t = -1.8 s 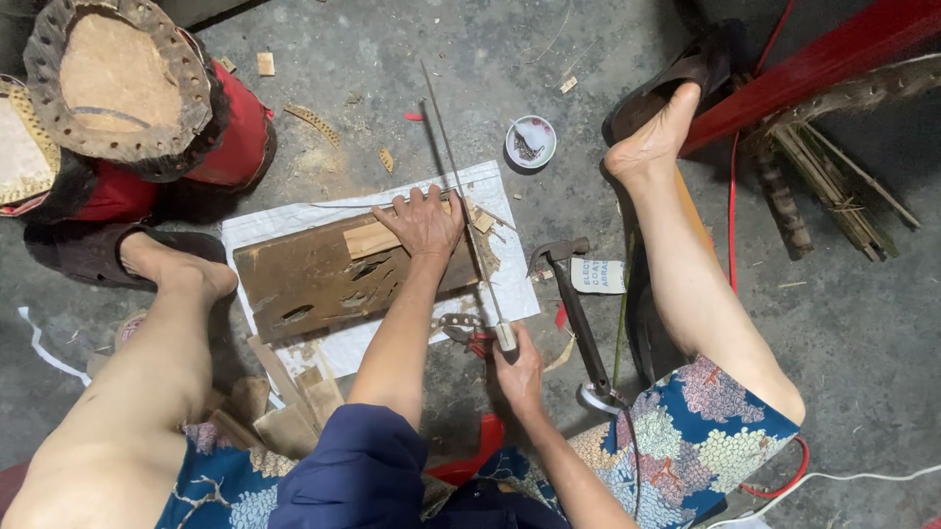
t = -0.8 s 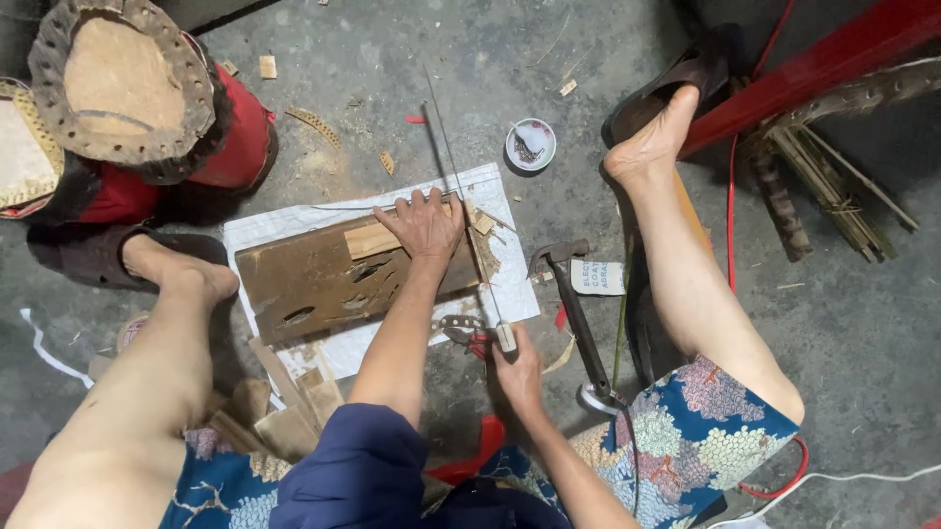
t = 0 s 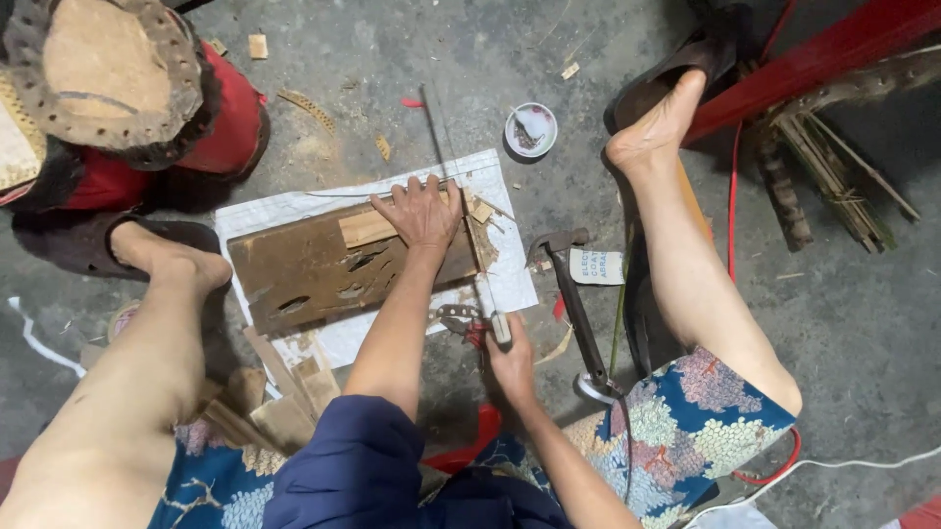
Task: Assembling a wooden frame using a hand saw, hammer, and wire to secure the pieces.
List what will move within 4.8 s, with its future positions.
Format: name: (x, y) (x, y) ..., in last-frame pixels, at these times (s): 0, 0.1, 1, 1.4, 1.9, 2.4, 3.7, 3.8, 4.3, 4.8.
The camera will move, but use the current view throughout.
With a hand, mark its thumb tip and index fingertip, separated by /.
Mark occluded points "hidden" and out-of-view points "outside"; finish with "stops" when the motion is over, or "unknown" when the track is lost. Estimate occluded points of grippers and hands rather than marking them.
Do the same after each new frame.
hand saw: (469, 219) (471, 220) (464, 186) (464, 186) (465, 215) (473, 237) (469, 216) stops
flat wooden slat: (384, 225) (386, 224) (386, 221) (385, 219) (384, 224) (385, 221) (403, 216) stops
left hand: (448, 183)/(435, 187) (448, 183)/(435, 188) (448, 182)/(436, 188) (447, 182)/(435, 187) (445, 183)/(434, 188) (445, 183)/(434, 188) (446, 218)/(424, 187) (425, 229)/(403, 197) (405, 236)/(384, 205) (401, 237)/(384, 204)
right hand: (485, 333)/(491, 319) (486, 336)/(494, 322) (477, 316)/(484, 306) (474, 317)/(482, 306) (471, 328)/(479, 319) (477, 345)/(487, 338) (484, 334)/(491, 325) stops

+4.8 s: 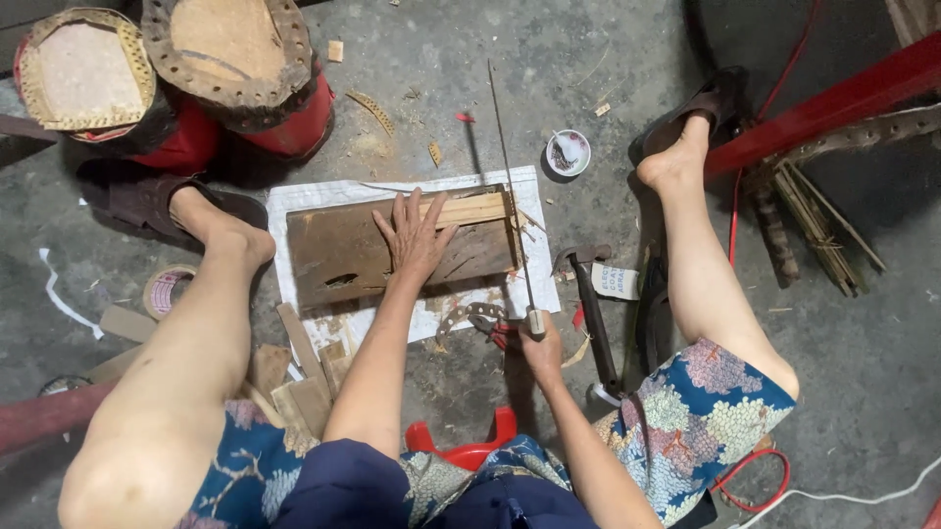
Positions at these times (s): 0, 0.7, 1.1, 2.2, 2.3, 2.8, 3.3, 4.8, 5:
left hand: (454, 227)/(444, 195) (510, 197)/(488, 183) (505, 198)/(489, 185) (509, 196)/(487, 188) (508, 196)/(487, 187) (508, 196)/(486, 188) (509, 196)/(486, 187) (478, 191)/(473, 195) (477, 191)/(474, 196)

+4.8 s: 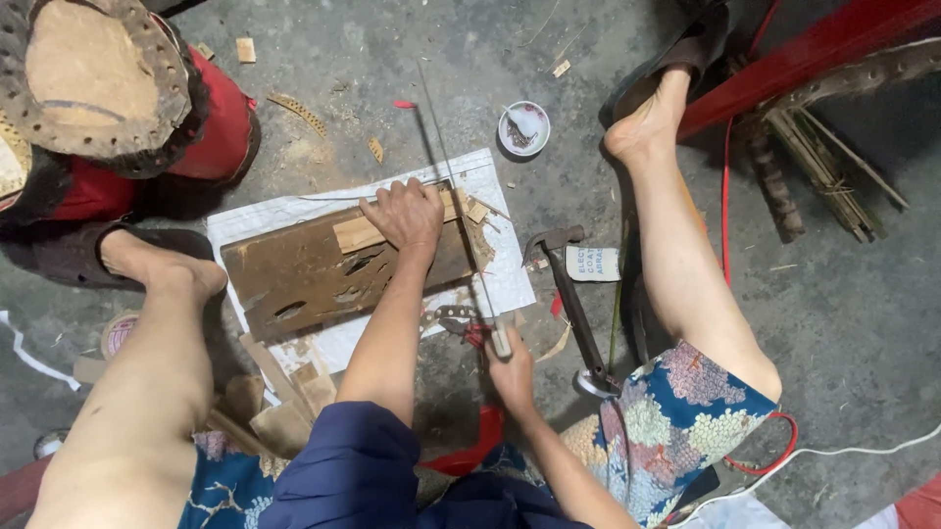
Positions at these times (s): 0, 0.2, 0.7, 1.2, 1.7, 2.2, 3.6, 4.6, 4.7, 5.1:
hand saw: (468, 231) (452, 197) (460, 213) (468, 239) (464, 226) (459, 193) (462, 221) (505, 239) (497, 237) (468, 237)
right hand: (478, 344)/(485, 336) (475, 317)/(483, 310) (473, 330)/(480, 323) (482, 348)/(487, 341) (477, 341)/(484, 336) (475, 316)/(483, 308) (474, 337)/(482, 327) (497, 359)/(506, 356) (492, 357)/(499, 356) (478, 357)/(485, 350)

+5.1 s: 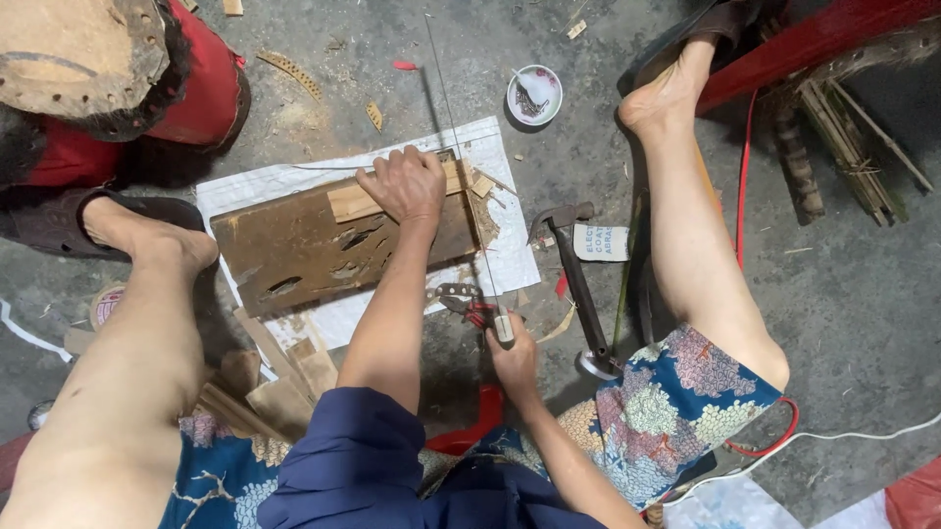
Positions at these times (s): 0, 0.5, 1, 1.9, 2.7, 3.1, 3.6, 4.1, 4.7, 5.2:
hand saw: (470, 210) (472, 217) (507, 209) (496, 196) (500, 198) (500, 200) (500, 187) stops
flat wooden slat: (393, 191) (394, 191) (394, 190) (412, 197) stops
bundle of wooden slats: hidden hidden hidden hidden (229, 433) (30, 305) (363, 169) (392, 157) stops
left hand: (417, 159)/(415, 165) (417, 158)/(415, 165) (419, 148)/(412, 155) outside (249, 434)/(206, 441) (51, 388)/outside (359, 196)/(348, 138) (387, 178)/(399, 129) (384, 184)/(398, 122) (380, 184)/(399, 124)
right hand: (479, 336)/(486, 329) (483, 341)/(488, 336) (497, 334)/(506, 330) (498, 300)/(511, 290) (503, 301)/(517, 292) (498, 310)/(511, 296) (496, 308)/(507, 294) (495, 310)/(504, 300) stops

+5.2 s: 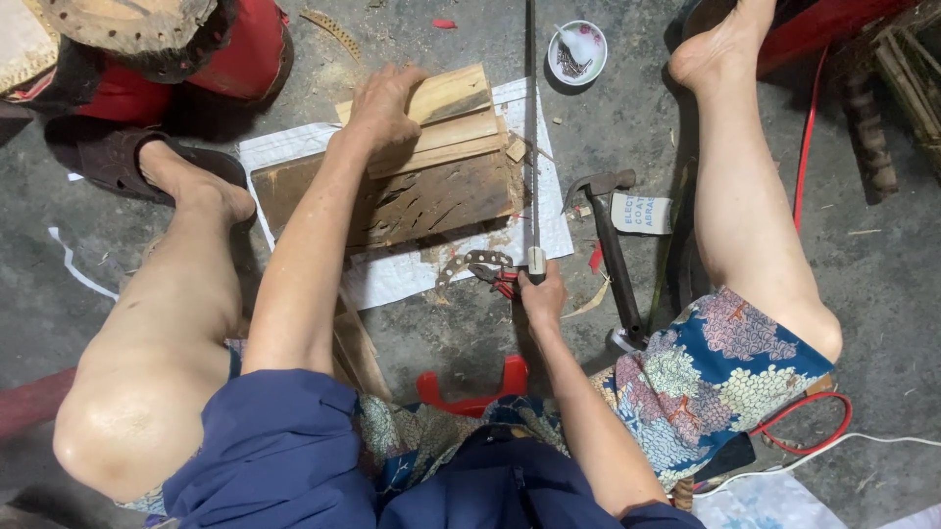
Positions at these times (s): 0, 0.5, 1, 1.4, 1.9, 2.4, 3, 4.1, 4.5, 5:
bundle of wooden slats: (421, 113) (421, 111) (425, 114) (423, 116) (421, 122) (420, 129) (424, 132) (421, 138) (428, 141) (427, 145)
left hand: (413, 136)/(433, 74) (414, 137)/(433, 73) (421, 139)/(432, 77) (424, 138)/(414, 89) (416, 139)/(371, 104) (401, 155)/(361, 114) (398, 159)/(350, 122) (347, 142)/(346, 141) (365, 164)/(355, 156) (365, 167)/(355, 158)
right hand: (522, 274)/(532, 268) (521, 274)/(532, 267) (520, 272)/(531, 265) (519, 272)/(532, 263) (518, 272)/(531, 267) (509, 273)/(528, 268) (527, 202)/(555, 174) (482, 122)/(488, 107) (525, 115)/(494, 108) (536, 120)/(501, 113)

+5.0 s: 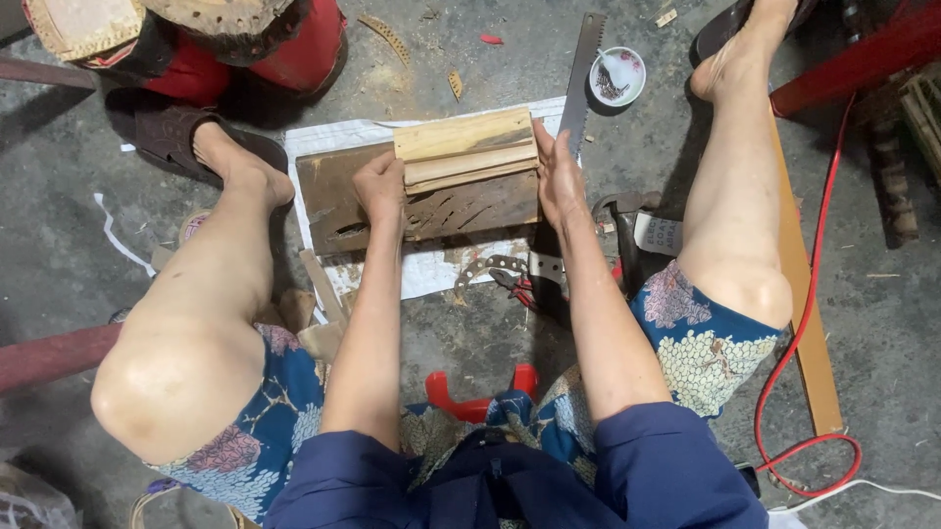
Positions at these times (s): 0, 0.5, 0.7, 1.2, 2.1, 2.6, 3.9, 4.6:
hand saw: (570, 132) (570, 132) (570, 132) (570, 132) (570, 132) (572, 183) (574, 172) (581, 160)
flat wooden slat: (472, 176) (472, 176) (472, 176) (472, 176) (472, 176) (472, 176) (472, 176) (471, 153)
bundle of wooden slats: (465, 145) (464, 151) (464, 151) (466, 149) (433, 140) (55, 264) hidden hidden
left hand: (403, 160)/(394, 152) (397, 171)/(392, 157) (399, 169)/(395, 159) (396, 163)/(395, 161) (366, 138)/(357, 127) outside (470, 158)/(484, 138) (528, 163)/(520, 129)
right hand: (573, 130)/(538, 122) (578, 135)/(541, 126) (575, 135)/(538, 127) (570, 134)/(537, 126) (587, 148)/(553, 135) (572, 202)/(566, 193) (538, 285)/(573, 260) (556, 292)/(565, 268)

